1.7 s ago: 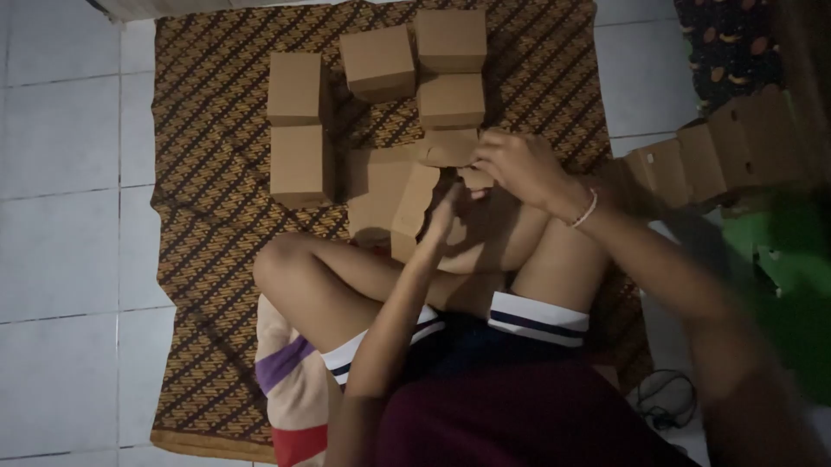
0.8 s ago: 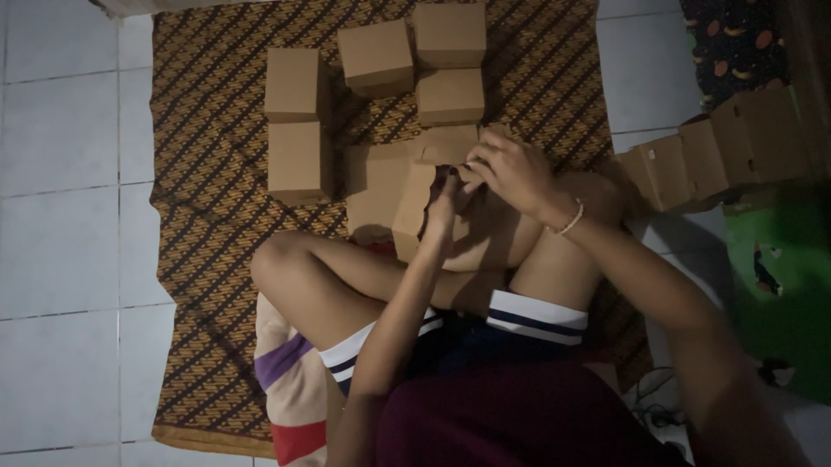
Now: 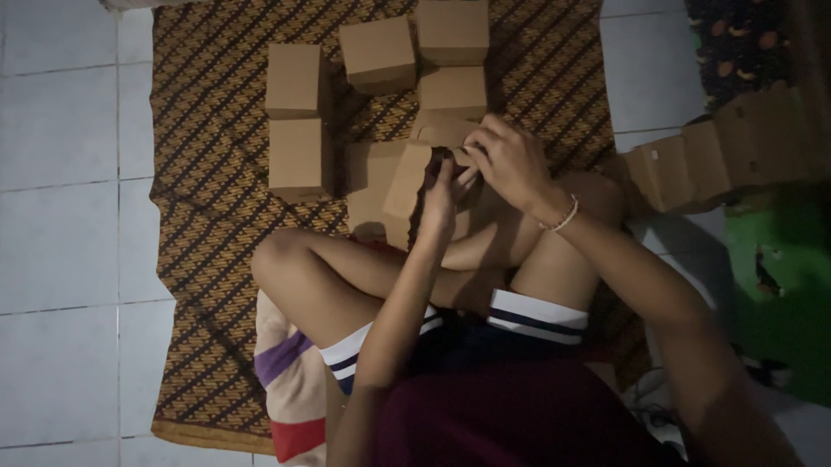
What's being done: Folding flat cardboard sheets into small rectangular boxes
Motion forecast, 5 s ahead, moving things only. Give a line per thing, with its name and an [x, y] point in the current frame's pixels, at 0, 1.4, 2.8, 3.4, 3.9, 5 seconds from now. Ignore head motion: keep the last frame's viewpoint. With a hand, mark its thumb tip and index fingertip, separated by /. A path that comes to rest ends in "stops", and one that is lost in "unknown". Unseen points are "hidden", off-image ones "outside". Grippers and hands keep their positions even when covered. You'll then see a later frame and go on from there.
brown cardboard box: [428, 175] [426, 161] [426, 143] [434, 141] [427, 164] [420, 179]
left hand: [445, 155]/[443, 157] [450, 167]/[443, 148] [359, 186]/[373, 180] [334, 201]/[386, 178] [452, 173]/[456, 177] [420, 219]/[412, 216]
right hand: [469, 149]/[474, 146] [463, 153]/[472, 148] [483, 137]/[473, 120] [497, 139]/[496, 156] [473, 154]/[481, 170] [482, 155]/[471, 153]

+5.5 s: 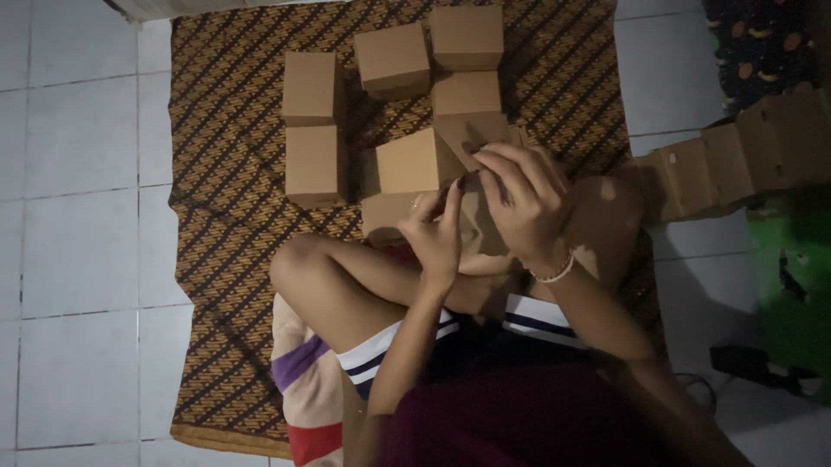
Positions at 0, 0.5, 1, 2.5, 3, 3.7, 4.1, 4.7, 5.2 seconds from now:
brown cardboard box: [435, 162] [438, 163] [437, 163] [438, 164] [439, 164] [436, 165] [433, 155] [446, 148] [473, 144]
left hand: [458, 184]/[458, 192] [463, 188]/[461, 190] [455, 191]/[454, 181] [450, 196]/[443, 177] [452, 198]/[445, 178] [464, 206]/[452, 173] [456, 199]/[435, 168] [469, 193]/[462, 186] [365, 213]/[329, 194]
right hand: [485, 154]/[478, 150] [484, 160]/[478, 161] [477, 163]/[478, 162] [476, 178]/[480, 180] [478, 187]/[482, 183] [480, 177]/[487, 176] [466, 191]/[460, 188] [477, 192]/[459, 131] [514, 155]/[576, 110]

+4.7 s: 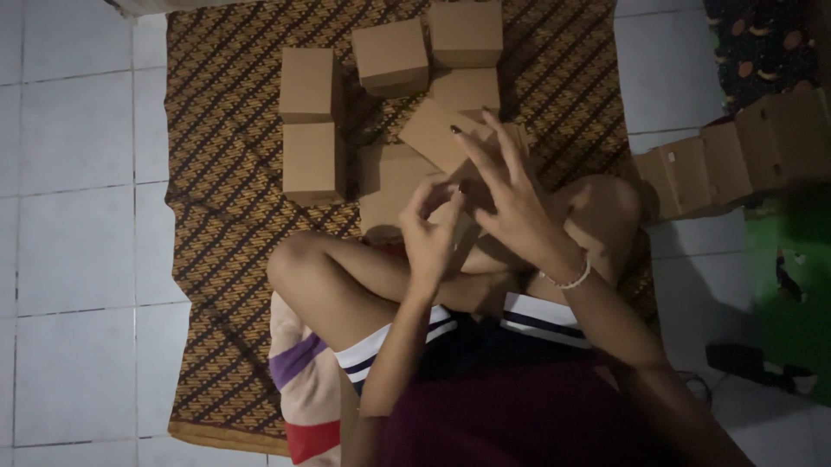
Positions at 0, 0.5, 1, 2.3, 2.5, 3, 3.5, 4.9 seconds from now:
brown cardboard box: [444, 145] [469, 139] [456, 152] [440, 146] [432, 150] [456, 139] [436, 185] [467, 88]
left hand: [467, 191]/[460, 183] [362, 210]/[326, 192] [388, 188]/[354, 157] [456, 214]/[405, 146] [449, 219]/[395, 156] [458, 218]/[398, 162] [429, 218]/[391, 186] [363, 200]/[382, 189]
right hand: [475, 190]/[456, 128] [513, 152]/[575, 107] [478, 206]/[510, 178] [468, 207]/[458, 184] [454, 229]/[450, 180] [477, 203]/[516, 154] [459, 239]/[468, 235] [498, 108]/[509, 110]

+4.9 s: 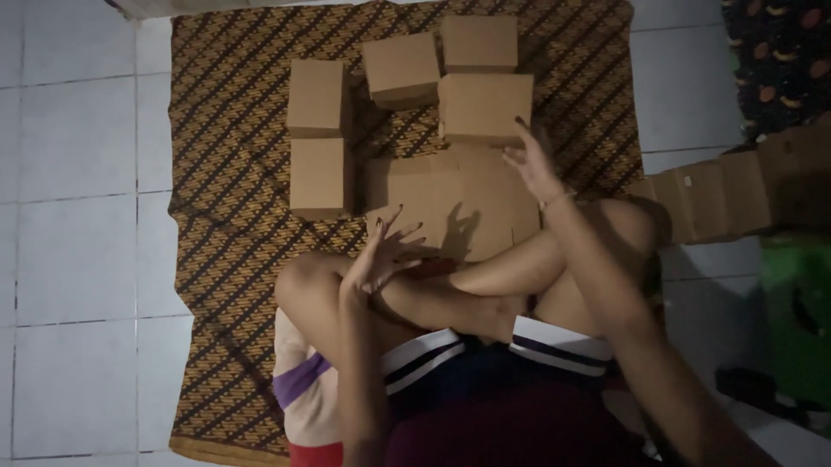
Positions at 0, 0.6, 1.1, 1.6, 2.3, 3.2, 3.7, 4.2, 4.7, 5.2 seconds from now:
brown cardboard box: [486, 108] [478, 105] [488, 87] stops
flat die-cut cardboard sheet: [454, 205] [454, 205] [454, 205] [454, 205] [456, 188] [460, 194] [462, 215] [467, 224] [539, 232] [513, 206]
left hand: [379, 222]/[396, 209] [372, 214]/[399, 206] [373, 213]/[401, 206] [374, 204]/[400, 198] [380, 195]/[403, 188] [372, 198]/[398, 190] [372, 203]/[394, 194] [371, 210]/[390, 195] [388, 207]/[412, 198] [487, 251]/[468, 200]
right hand: [513, 125]/[524, 125] [507, 108]/[516, 117] [520, 113]/[520, 126] [513, 177]/[539, 175] [510, 156]/[544, 155] [525, 162]/[534, 158] [519, 177]/[525, 182] [502, 169]/[510, 166] [577, 197]/[599, 170] [483, 277]/[491, 258]

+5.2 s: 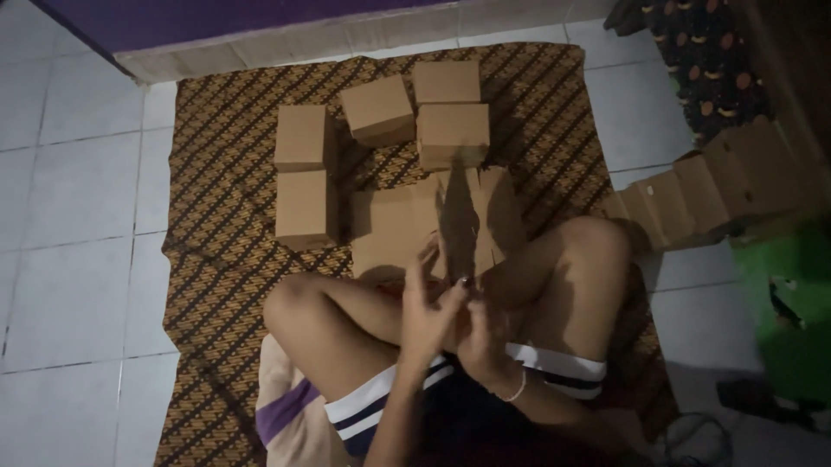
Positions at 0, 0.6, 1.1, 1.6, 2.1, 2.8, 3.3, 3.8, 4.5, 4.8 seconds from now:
flat die-cut cardboard sheet: [458, 233] [448, 252] [442, 255] [459, 251] [450, 250] [441, 236] stops
left hand: [455, 285]/[434, 238] [422, 260]/[426, 244] [419, 277]/[402, 263] [424, 276]/[422, 273] [463, 276]/[463, 262] [459, 257]/[459, 248] [456, 259]/[458, 248] [450, 262]/[447, 245] stops
right hand: [457, 313]/[463, 294] [489, 225]/[493, 195] [492, 238]/[487, 238] [486, 263]/[480, 262] [479, 257]/[476, 255] [478, 244]/[477, 241] [474, 247]/[475, 247] [471, 244]/[474, 244] [473, 250]/[471, 246] [480, 247]/[476, 243]

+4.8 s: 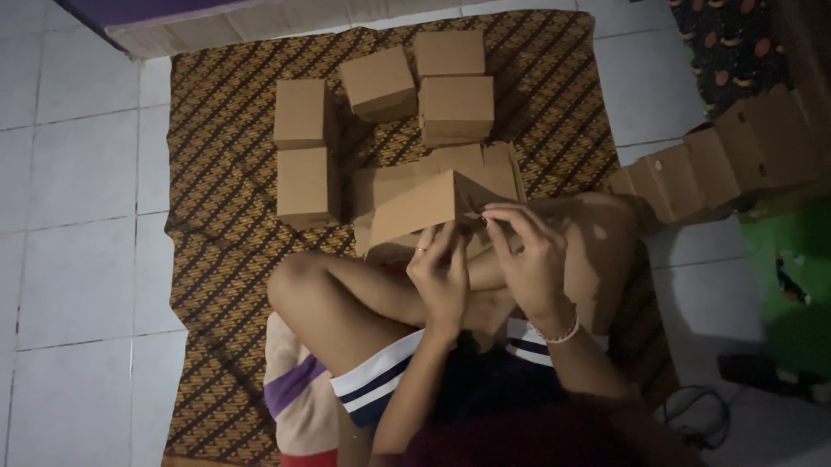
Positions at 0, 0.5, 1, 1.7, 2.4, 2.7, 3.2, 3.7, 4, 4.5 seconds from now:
flat die-cut cardboard sheet: [449, 205] [455, 199] [435, 188] [480, 189] [495, 228] [487, 222] [486, 219] [484, 213] [478, 210] [474, 209]
left hand: [462, 234]/[456, 212] [472, 239]/[464, 215] [451, 228]/[449, 215] [495, 256]/[492, 237] [473, 243]/[474, 243] [506, 251]/[506, 250] [511, 259]/[513, 253] [510, 231]/[513, 234] [500, 225]/[509, 229] [492, 222]/[501, 225]
right hand: [486, 218]/[482, 214] [475, 226]/[472, 218] [494, 231]/[487, 203] [508, 246]/[559, 184] [547, 238]/[552, 186] [495, 233]/[495, 205] [499, 221]/[501, 222] [512, 213]/[519, 210] [517, 216]/[522, 216] [512, 207]/[523, 214]

